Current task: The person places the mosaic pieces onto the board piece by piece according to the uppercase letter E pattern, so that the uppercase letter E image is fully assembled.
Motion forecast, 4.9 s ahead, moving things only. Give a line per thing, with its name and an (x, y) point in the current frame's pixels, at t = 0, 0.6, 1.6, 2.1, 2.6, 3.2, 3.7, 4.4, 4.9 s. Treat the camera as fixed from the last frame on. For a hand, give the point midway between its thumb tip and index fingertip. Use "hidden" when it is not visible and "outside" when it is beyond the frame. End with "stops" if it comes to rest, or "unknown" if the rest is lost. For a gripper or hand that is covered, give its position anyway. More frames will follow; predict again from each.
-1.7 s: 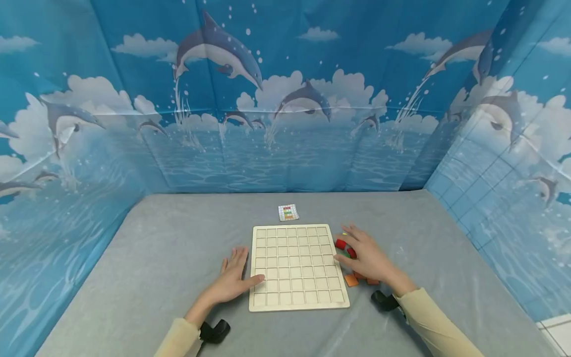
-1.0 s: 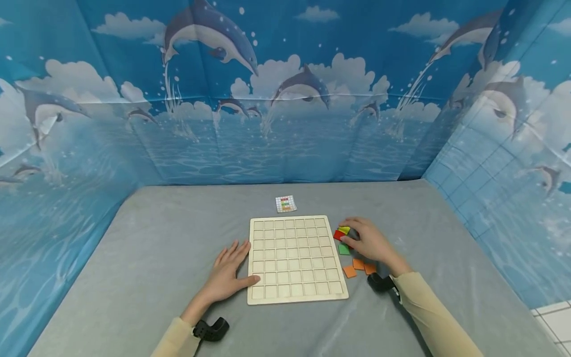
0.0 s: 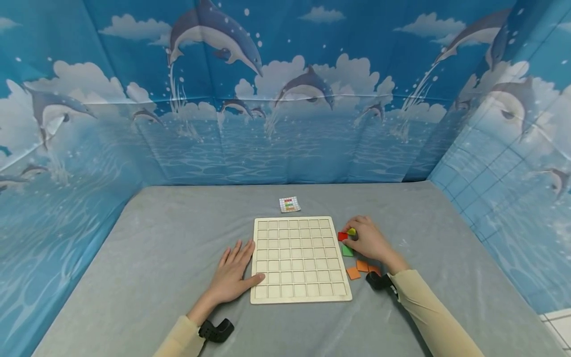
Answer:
red square tile: (343, 236) (343, 235) (311, 232) (287, 232) stops
right hand: (352, 239) (351, 238) (320, 231) (297, 231) (294, 232) (295, 231) (295, 233) (323, 240) (353, 246)

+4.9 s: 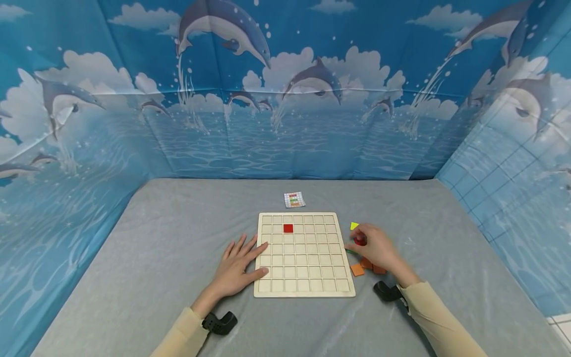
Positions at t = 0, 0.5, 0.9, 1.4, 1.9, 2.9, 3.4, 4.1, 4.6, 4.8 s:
red square tile: (360, 241) (361, 241) (359, 240) (361, 237) (360, 237) (328, 227) (304, 227) (299, 228) stops
right hand: (358, 243) (366, 244) (369, 244) (368, 241) (367, 241) (337, 228) (314, 227) stops

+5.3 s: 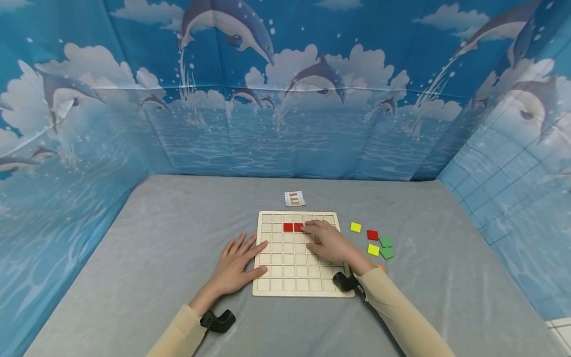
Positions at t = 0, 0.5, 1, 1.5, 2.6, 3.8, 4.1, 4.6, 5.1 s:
red square tile: (372, 235) (372, 235) (372, 235) (373, 234) (375, 235) (358, 232) (333, 230) (313, 229) (311, 227)
right hand: (312, 236) (335, 240) (373, 235) (380, 236) (380, 236) (366, 235) (344, 232) (324, 226) (321, 225)

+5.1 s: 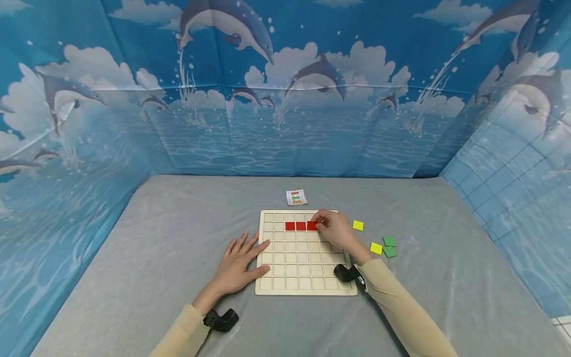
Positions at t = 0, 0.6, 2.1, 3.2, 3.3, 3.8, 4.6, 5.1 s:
yellow square tile: (358, 225) (358, 225) (358, 225) (358, 229) (359, 229) (358, 230) (307, 232) (291, 236)
right hand: (323, 224) (323, 226) (362, 223) (366, 231) (365, 231) (361, 233) (317, 233) (302, 235)

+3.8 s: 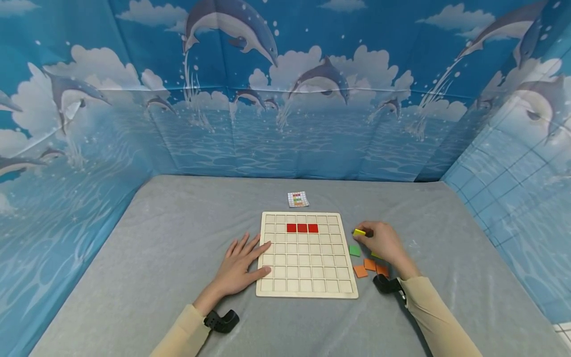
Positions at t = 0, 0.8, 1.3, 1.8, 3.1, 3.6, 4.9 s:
yellow square tile: (360, 232) (309, 234) (293, 237) stops
right hand: (363, 236) (318, 235) (303, 237) (303, 236) (310, 247) (340, 247) (364, 248)

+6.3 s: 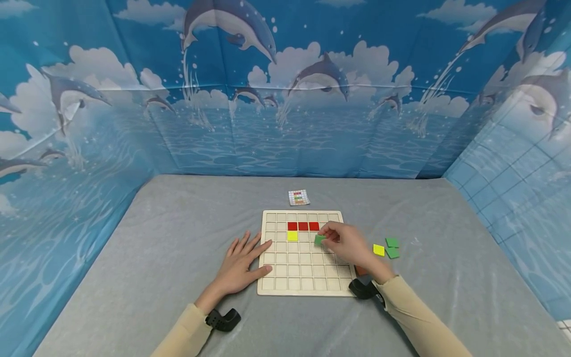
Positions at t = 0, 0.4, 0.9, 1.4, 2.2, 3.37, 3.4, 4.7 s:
green square tile: (319, 240) (298, 246) (293, 246) stops
right hand: (329, 240) (309, 245) (304, 247) (303, 245) (302, 248) (377, 234) (380, 234) (395, 240)

